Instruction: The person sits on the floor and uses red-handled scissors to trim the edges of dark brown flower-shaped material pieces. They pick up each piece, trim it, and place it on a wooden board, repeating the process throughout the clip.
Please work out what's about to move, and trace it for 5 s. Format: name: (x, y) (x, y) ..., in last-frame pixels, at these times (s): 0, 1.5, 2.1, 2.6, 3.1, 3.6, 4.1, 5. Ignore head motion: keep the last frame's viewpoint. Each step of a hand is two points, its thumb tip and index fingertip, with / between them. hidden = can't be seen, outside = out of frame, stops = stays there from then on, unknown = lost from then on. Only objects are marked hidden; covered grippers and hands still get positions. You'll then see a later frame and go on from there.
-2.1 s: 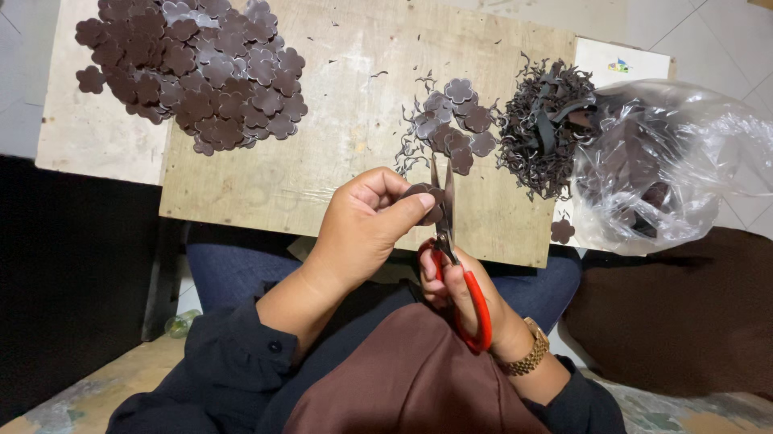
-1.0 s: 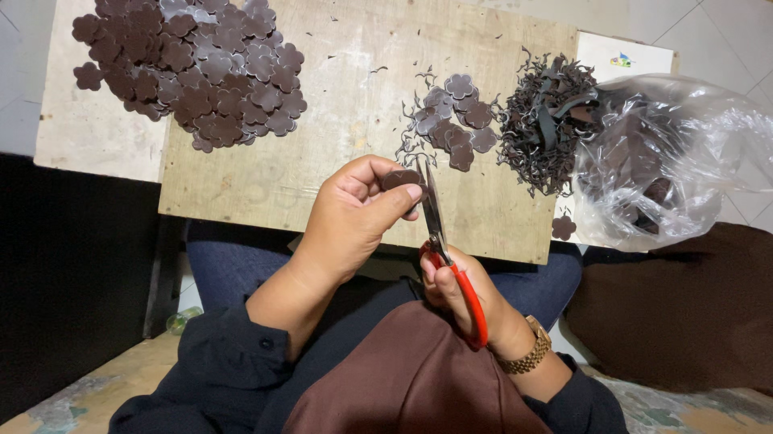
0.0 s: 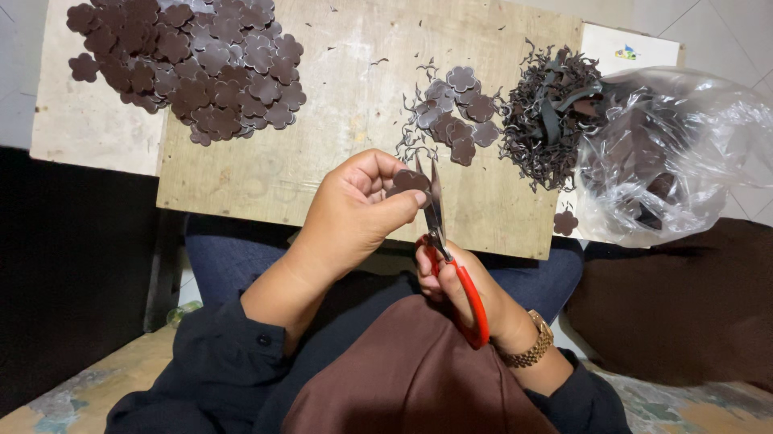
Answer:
dark brown flower-shaped piece: (411, 188) (406, 189) (409, 188) (414, 189) (429, 207) (431, 206) (441, 207) (435, 205)
left hand: (418, 196)/(411, 182) (414, 200)/(392, 173) (413, 196)/(391, 173) (419, 195)/(397, 173) (430, 214)/(426, 208) (431, 206)/(429, 201) (440, 207)/(429, 214) (431, 203)/(430, 201)
right hand: (447, 268)/(425, 275) (446, 267)/(427, 278) (446, 272)/(424, 278) (447, 267)/(425, 274) (458, 277)/(412, 267) (462, 274)/(410, 252) (457, 265)/(418, 261) (457, 259)/(430, 266)

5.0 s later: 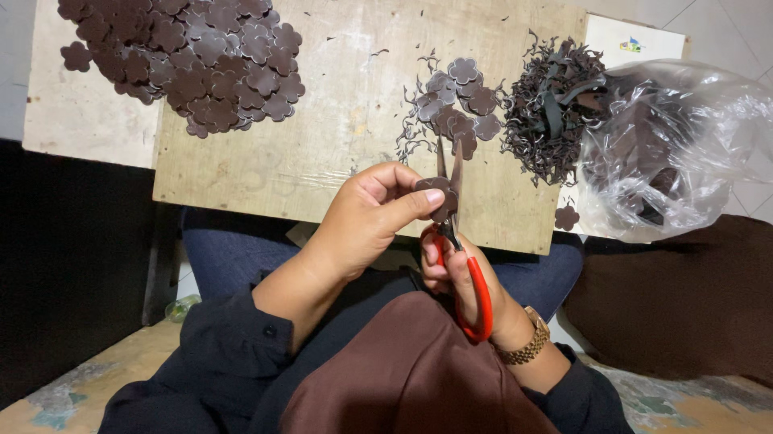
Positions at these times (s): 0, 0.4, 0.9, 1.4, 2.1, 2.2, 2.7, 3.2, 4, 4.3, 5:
dark brown flower-shaped piece: (435, 199) (429, 196) (417, 193) (405, 182) (411, 186) (410, 186) (407, 185) (406, 183) (410, 186) (412, 186) (423, 198)
left hand: (432, 197)/(430, 195) (427, 192)/(428, 192) (419, 190)/(417, 189) (409, 185)/(410, 182) (419, 195)/(413, 185) (418, 195)/(412, 187) (417, 194)/(407, 186) (410, 191)/(400, 176) (414, 195)/(401, 187) (415, 193)/(402, 185) (425, 203)/(421, 197)
right hand: (457, 254)/(430, 260) (457, 255)/(432, 265) (450, 256)/(432, 270) (453, 254)/(425, 261) (445, 268)/(410, 257) (443, 266)/(412, 262) (448, 259)/(424, 270) (445, 260)/(425, 271) (447, 262)/(421, 267) (447, 261)/(419, 266) (458, 274)/(418, 269)

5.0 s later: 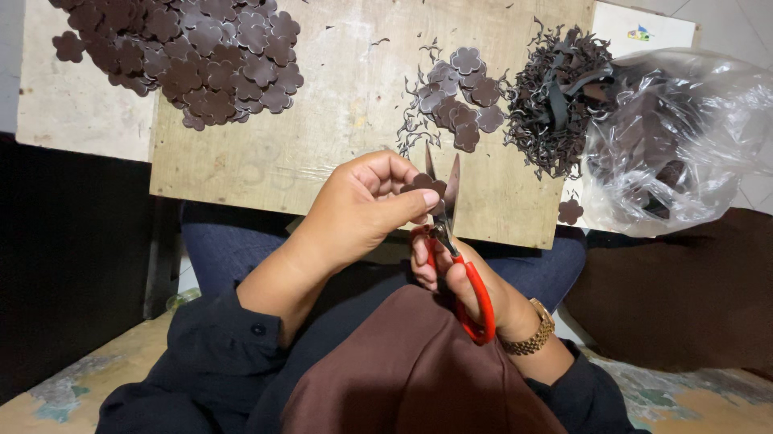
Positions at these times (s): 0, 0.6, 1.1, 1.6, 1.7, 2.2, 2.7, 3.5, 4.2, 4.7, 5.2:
red-handled scissors: (443, 234) (451, 231) (449, 230) (442, 229) (441, 228) (434, 229) (459, 203) (502, 181) (471, 129) (418, 131) (508, 180)
dark brown flower-shaped piece: (425, 192) (438, 199) (436, 202) (423, 197) (419, 196) (405, 191) (402, 178) hidden hidden hidden hidden
left hand: (427, 197)/(423, 191) (437, 204)/(434, 204) (433, 200)/(429, 198) (422, 197)/(418, 194) (419, 197)/(416, 194) (408, 192)/(405, 187) (390, 176)/(398, 175) (339, 150)/(287, 100) (408, 141)/(378, 74) (402, 137)/(372, 73) (418, 126)/(384, 60)
right hand: (460, 270)/(420, 264) (470, 265)/(423, 264) (464, 254)/(426, 254) (457, 256)/(431, 265) (455, 256)/(432, 264) (441, 253)/(429, 267) (445, 226)/(454, 210) (480, 196)/(504, 189) (462, 153)/(487, 137) (458, 141)/(460, 114) (488, 154)/(499, 147)

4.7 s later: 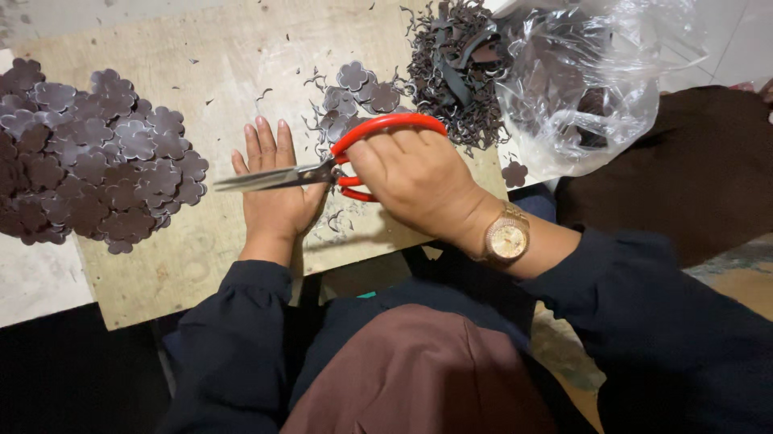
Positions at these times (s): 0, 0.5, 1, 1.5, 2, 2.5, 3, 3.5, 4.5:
red-handled scissors: (324, 172) (442, 171) (490, 133) (489, 131) (491, 132) (488, 133) (484, 134) (484, 129) (484, 127)
left hand: (332, 167)/(277, 121) (339, 154)/(280, 107) (373, 128)/(324, 72) (413, 127)/(407, 85) (410, 131)/(399, 99) (398, 122)/(393, 104) (386, 109)/(382, 103) (390, 103)/(386, 96) (386, 99)/(383, 91)
right hand: (368, 164)/(356, 141) (412, 155)/(421, 143) (447, 130)/(439, 145) (446, 129)/(441, 141) (443, 124)/(438, 139) (444, 128)/(437, 143) (442, 128)/(433, 148) (439, 126)/(429, 146) (437, 125)/(428, 147)

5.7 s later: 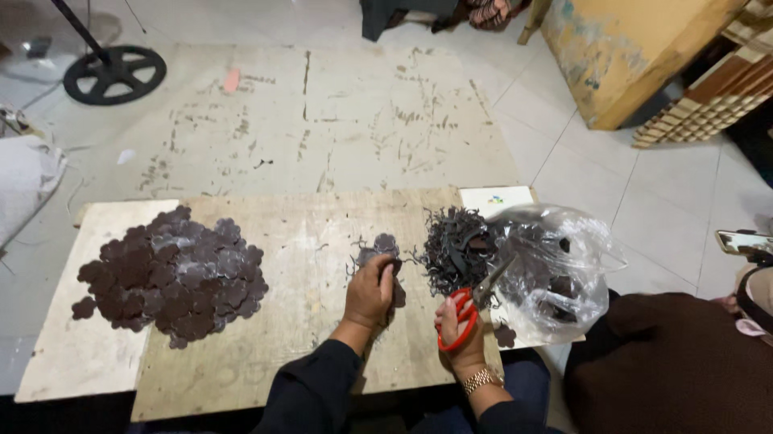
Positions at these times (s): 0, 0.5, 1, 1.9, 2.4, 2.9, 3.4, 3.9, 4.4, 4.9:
red-handled scissors: (481, 297) (481, 295) (484, 294) (435, 310) (415, 333) (409, 337) (414, 338) (416, 340) (412, 345) (412, 349)
dark brown flower-shaped piece: hidden (398, 257) (400, 277) (377, 292) (382, 297) (384, 295) (391, 297) (389, 298) (381, 299) (379, 297)
left hand: (397, 253)/(394, 240) (394, 269)/(390, 267) (390, 295)/(391, 297) (374, 294)/(366, 270) (383, 301)/(372, 275) (385, 297)/(368, 298) (392, 298)/(377, 301) (390, 301)/(372, 301) (382, 298)/(366, 298) (379, 299)/(365, 283)
right hand: (445, 283)/(438, 293) (447, 288)/(443, 298) (449, 288)/(443, 299) (423, 359)/(411, 332) (401, 382)/(393, 349) (424, 384)/(385, 355) (428, 375)/(398, 373) (426, 372)/(407, 379) (425, 374)/(410, 386) (423, 377)/(411, 390)

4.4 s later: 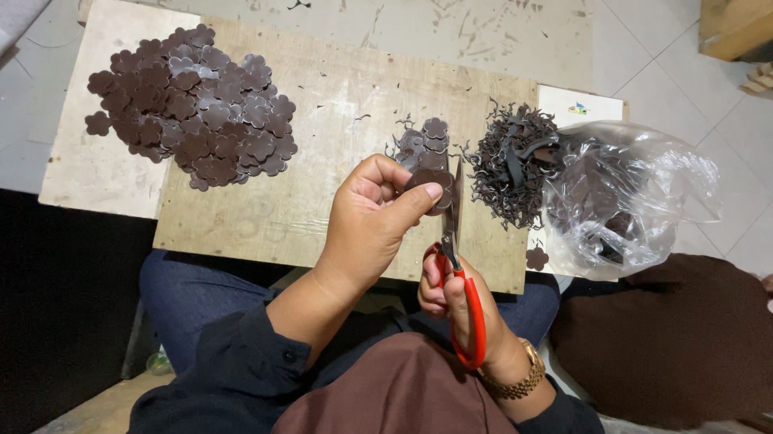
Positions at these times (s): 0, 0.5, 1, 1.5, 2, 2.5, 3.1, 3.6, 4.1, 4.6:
dark brown flower-shaped piece: (430, 190) (427, 188) (429, 194) (430, 196) (430, 194) (427, 195) (427, 197) (427, 199) (429, 203) (437, 217)
left hand: (431, 190)/(412, 186) (427, 190)/(414, 169) (429, 197)/(412, 158) (433, 201)/(414, 163) (431, 200)/(409, 159) (427, 199)/(402, 154) (428, 201)/(405, 160) (429, 204)/(406, 164) (430, 205)/(409, 168) (439, 219)/(435, 211)
right hand: (459, 280)/(433, 284) (456, 282)/(433, 288) (464, 283)/(428, 289) (466, 284)/(430, 289) (462, 279)/(436, 293) (458, 281)/(435, 294) (459, 284)/(431, 290) (454, 282)/(429, 289) (459, 280)/(431, 289) (474, 295)/(425, 292)

